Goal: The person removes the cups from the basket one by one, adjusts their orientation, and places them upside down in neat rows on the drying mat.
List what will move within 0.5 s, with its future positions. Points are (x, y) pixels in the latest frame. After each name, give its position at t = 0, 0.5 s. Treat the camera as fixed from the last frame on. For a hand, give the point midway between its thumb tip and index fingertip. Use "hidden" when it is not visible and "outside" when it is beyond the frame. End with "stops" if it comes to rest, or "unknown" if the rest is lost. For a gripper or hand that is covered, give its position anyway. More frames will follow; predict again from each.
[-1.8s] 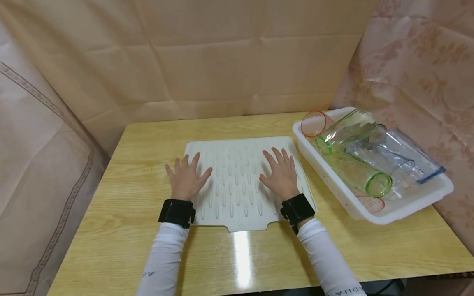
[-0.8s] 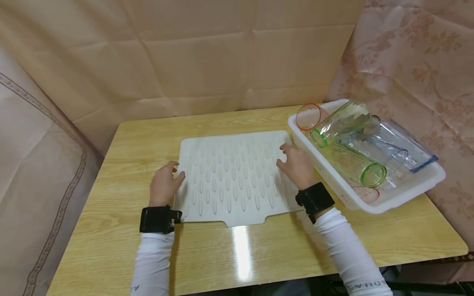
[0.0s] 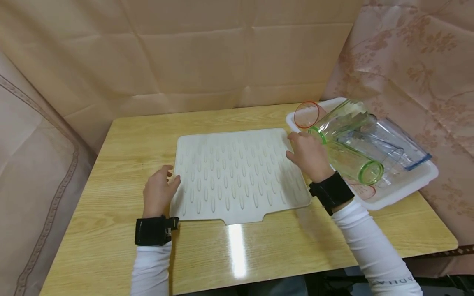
right hand: (290, 145) (300, 138)

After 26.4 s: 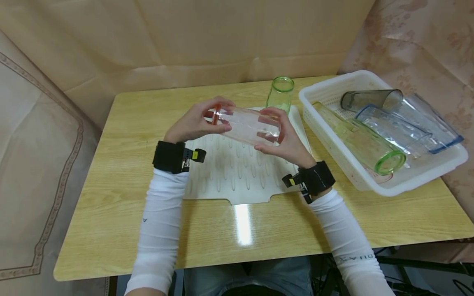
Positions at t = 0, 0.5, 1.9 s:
pink transparent cup: (245, 125) (239, 123) (238, 109)
left hand: (233, 118) (230, 115) (237, 102)
right hand: (261, 129) (266, 136) (290, 147)

